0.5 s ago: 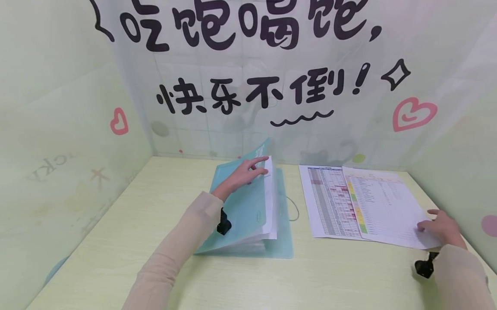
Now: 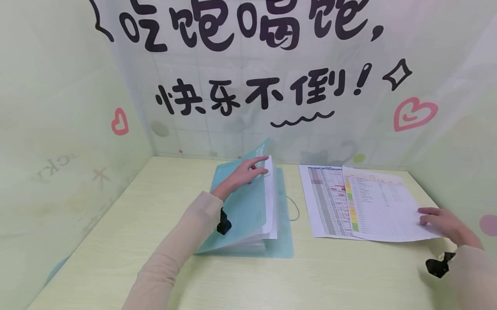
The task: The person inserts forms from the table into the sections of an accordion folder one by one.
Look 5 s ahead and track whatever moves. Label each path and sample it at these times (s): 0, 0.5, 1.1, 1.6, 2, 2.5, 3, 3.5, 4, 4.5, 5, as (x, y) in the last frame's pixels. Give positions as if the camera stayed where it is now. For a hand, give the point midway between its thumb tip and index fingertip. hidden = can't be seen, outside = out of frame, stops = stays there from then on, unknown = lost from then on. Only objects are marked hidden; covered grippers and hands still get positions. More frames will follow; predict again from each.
white form with orange header and multicolored side stripe: hidden hidden (375, 179) (345, 182) (332, 190) (325, 196) (319, 200) (308, 202) (299, 203) (292, 201) (288, 199)

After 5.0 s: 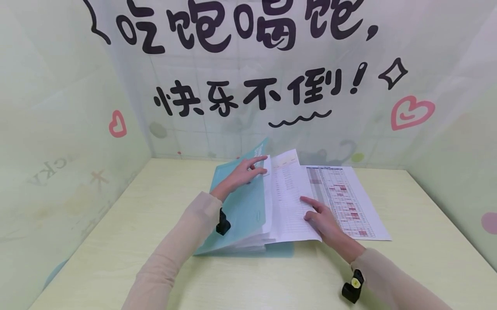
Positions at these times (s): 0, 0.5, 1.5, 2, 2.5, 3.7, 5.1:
white form with orange header and multicolored side stripe: (287, 198) (284, 199) (280, 200) (280, 203) (278, 205) (276, 208) (276, 208)
right hand: (296, 208) (287, 208) (276, 211) (278, 210) (274, 212) (277, 210) (358, 193)

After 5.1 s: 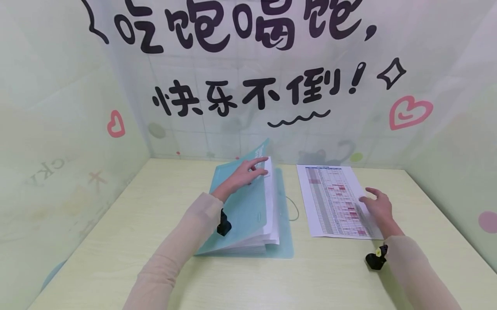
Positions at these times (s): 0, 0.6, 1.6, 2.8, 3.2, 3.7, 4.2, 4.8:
white form with gray and red table: (339, 201) (338, 201) (335, 201) (342, 184) (334, 199) (328, 204) (325, 208) (326, 212)
right hand: (357, 193) (358, 198) (351, 204) (361, 194) (353, 206) (348, 211) (344, 215) (343, 219)

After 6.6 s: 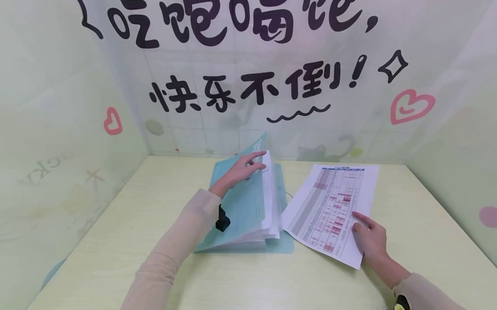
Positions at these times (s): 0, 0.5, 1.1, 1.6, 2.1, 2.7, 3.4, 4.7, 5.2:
white form with gray and red table: (332, 209) (327, 205) (311, 203) (300, 204) (295, 202) (290, 200) (287, 199) (286, 203) (283, 200)
right hand: (347, 219) (340, 214) (322, 211) (311, 211) (307, 206) (299, 203) (285, 202) (291, 221) (283, 218)

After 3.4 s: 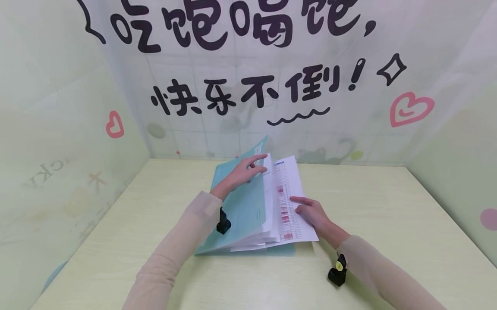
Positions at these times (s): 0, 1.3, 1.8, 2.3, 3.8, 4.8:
white form with gray and red table: (288, 201) (286, 205) (284, 202) (281, 202) (280, 209) (279, 209)
right hand: (286, 205) (292, 223) (284, 221) (280, 219) (272, 216) (288, 205)

